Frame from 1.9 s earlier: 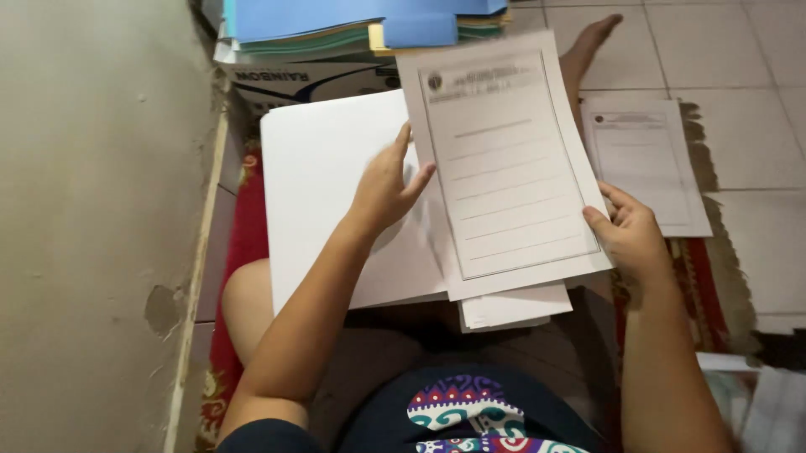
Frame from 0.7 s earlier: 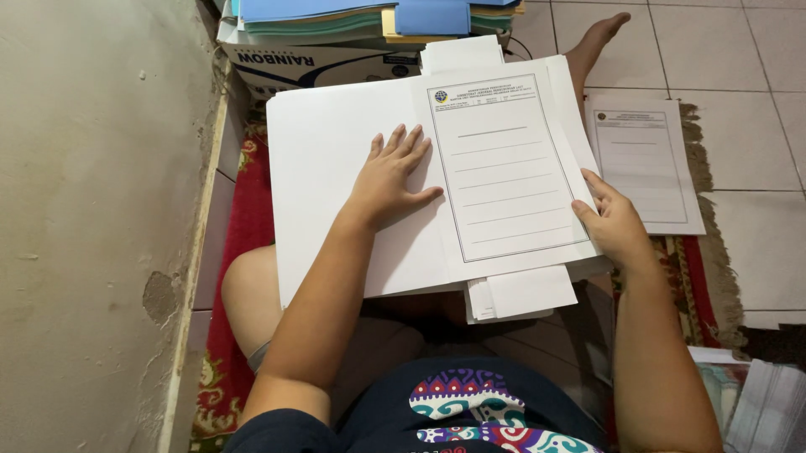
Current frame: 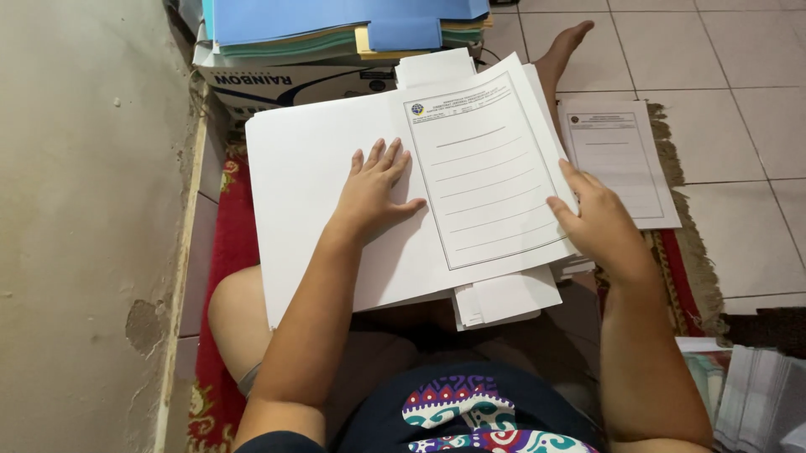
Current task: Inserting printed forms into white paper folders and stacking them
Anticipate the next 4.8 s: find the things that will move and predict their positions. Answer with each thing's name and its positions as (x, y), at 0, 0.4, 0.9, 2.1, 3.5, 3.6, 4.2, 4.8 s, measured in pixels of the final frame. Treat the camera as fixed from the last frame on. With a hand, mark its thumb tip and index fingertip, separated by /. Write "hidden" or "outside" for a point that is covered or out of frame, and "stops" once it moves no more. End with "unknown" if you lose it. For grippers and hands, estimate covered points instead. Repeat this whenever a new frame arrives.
white paper folder with printed cover: (485, 174) (485, 162) (411, 194) (424, 198) (410, 197) stops
left hand: (427, 205)/(409, 154) (422, 193)/(410, 150) (253, 166)/(295, 140) (412, 152)/(399, 125) stops
right hand: (548, 202)/(556, 164) (520, 183)/(500, 148) (417, 256)/(412, 216) (488, 220)/(499, 188) (497, 104)/(505, 74) (500, 108)/(505, 78) (531, 232)/(533, 194) (485, 104)/(494, 75)

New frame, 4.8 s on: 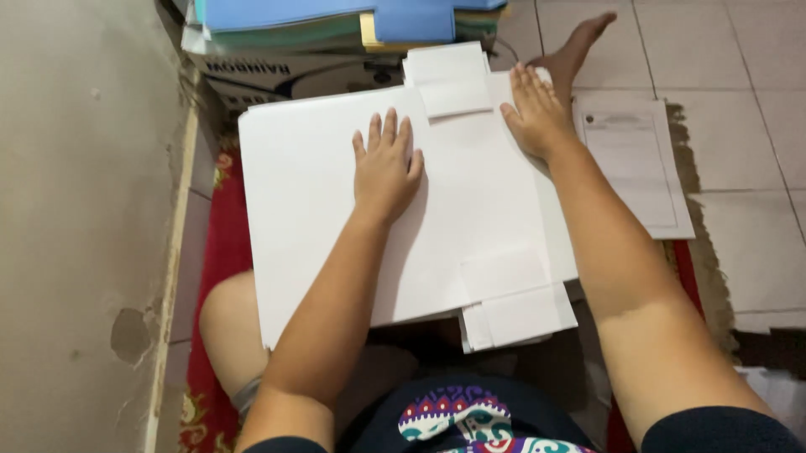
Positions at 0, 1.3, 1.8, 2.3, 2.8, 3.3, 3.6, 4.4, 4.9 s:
right hand: (501, 104)/(512, 71) (451, 348)/(435, 243) (457, 212)/(472, 167) (446, 128)/(478, 82) (436, 107)/(444, 71) (479, 93)/(499, 59) (515, 180)/(533, 143) (407, 124)/(413, 79) (505, 148)/(531, 115)

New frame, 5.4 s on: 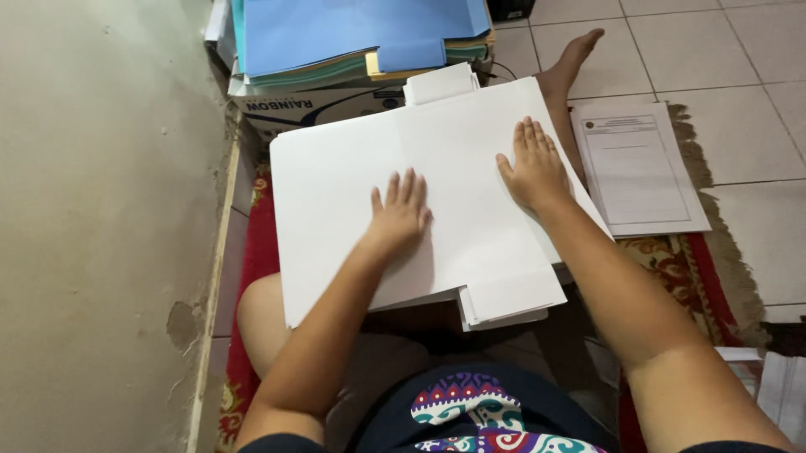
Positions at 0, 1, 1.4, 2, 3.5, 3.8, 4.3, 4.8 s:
white paper folder with printed cover: (428, 201) (434, 199) (433, 205) (431, 201) (409, 202) (350, 211) stops
left hand: (429, 211)/(421, 181) (416, 164)/(416, 136) (398, 160)/(384, 122) (413, 157)/(412, 131) (466, 142)/(452, 114) stops
right hand: (497, 157)/(519, 128) (443, 191)/(451, 152) (400, 159)/(397, 125) (495, 128)/(517, 98) (533, 238)/(545, 200) (619, 224)/(605, 211) (595, 233)/(608, 227) (609, 229)/(612, 228)

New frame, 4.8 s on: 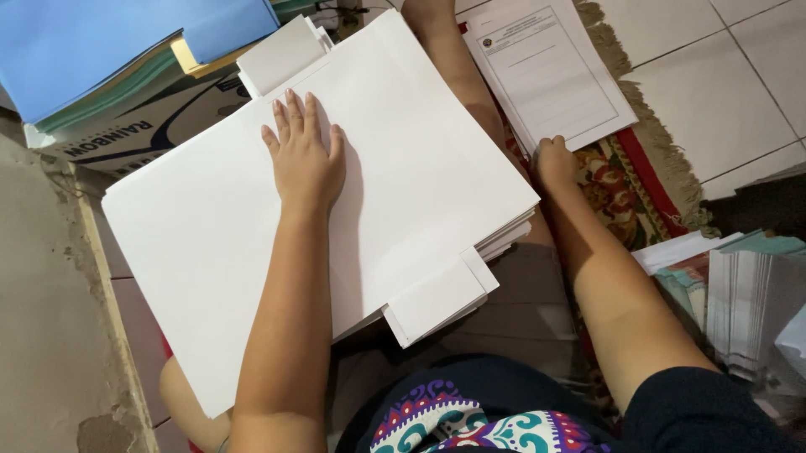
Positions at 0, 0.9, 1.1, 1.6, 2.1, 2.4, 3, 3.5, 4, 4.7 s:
white paper folder with printed cover: (547, 76) (546, 6) (392, 92) (362, 153) (387, 161) (391, 154) (383, 159) (380, 162) (378, 162) (312, 217)
left hand: (337, 130)/(310, 97) (314, 130)/(328, 120) (283, 154)/(284, 116) (292, 200)/(265, 165) (294, 213)/(276, 183) (307, 228)/(278, 186) (306, 228)/(277, 185) (315, 226)/(283, 181) (317, 223)/(285, 180) (232, 231)/(237, 205)
right hand: (541, 152)/(544, 149) (620, 60)/(602, 67) (380, 251)/(385, 252) (473, 175)/(472, 132) (489, 175)/(481, 141) (494, 170)/(488, 134) (485, 176)/(478, 140) (452, 199)/(480, 128) (442, 174)/(434, 156) (327, 288)/(317, 248)

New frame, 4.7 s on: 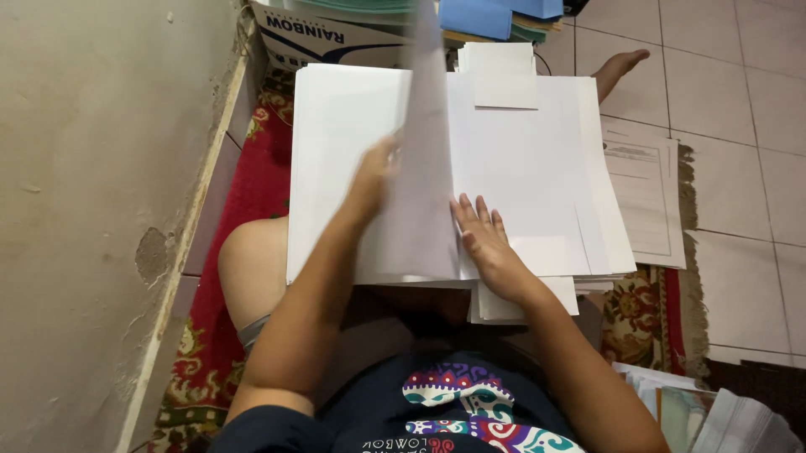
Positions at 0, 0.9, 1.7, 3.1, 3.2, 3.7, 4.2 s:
left hand: (407, 149)/(417, 133) (466, 138)/(460, 106) stops
right hand: (463, 232)/(451, 203) (464, 238)/(463, 200) (623, 247)/(617, 211) (791, 154)/(780, 166) (789, 156)/(775, 174) (805, 151)/outside (557, 216)/(558, 193)

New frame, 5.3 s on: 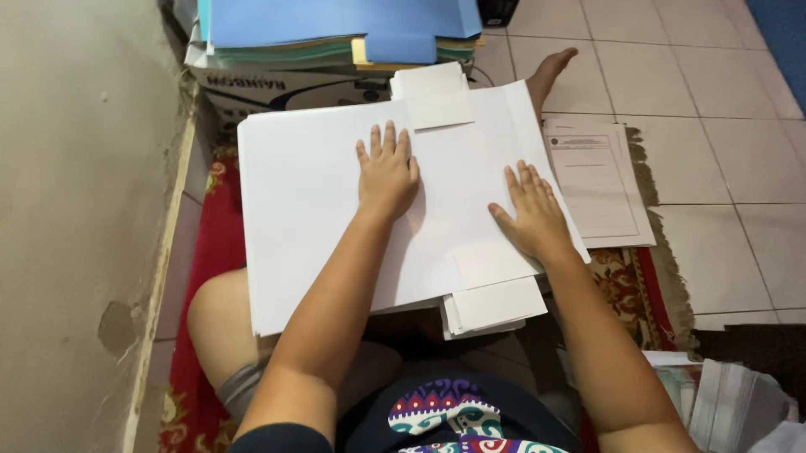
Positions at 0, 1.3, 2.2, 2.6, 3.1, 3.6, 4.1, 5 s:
right hand: (489, 207)/(507, 171) (522, 225)/(524, 193) (486, 112)/(496, 90) (514, 225)/(509, 207) (452, 331)/(441, 240) (442, 182)/(464, 149) (417, 138)/(433, 114) (433, 108)/(446, 77)

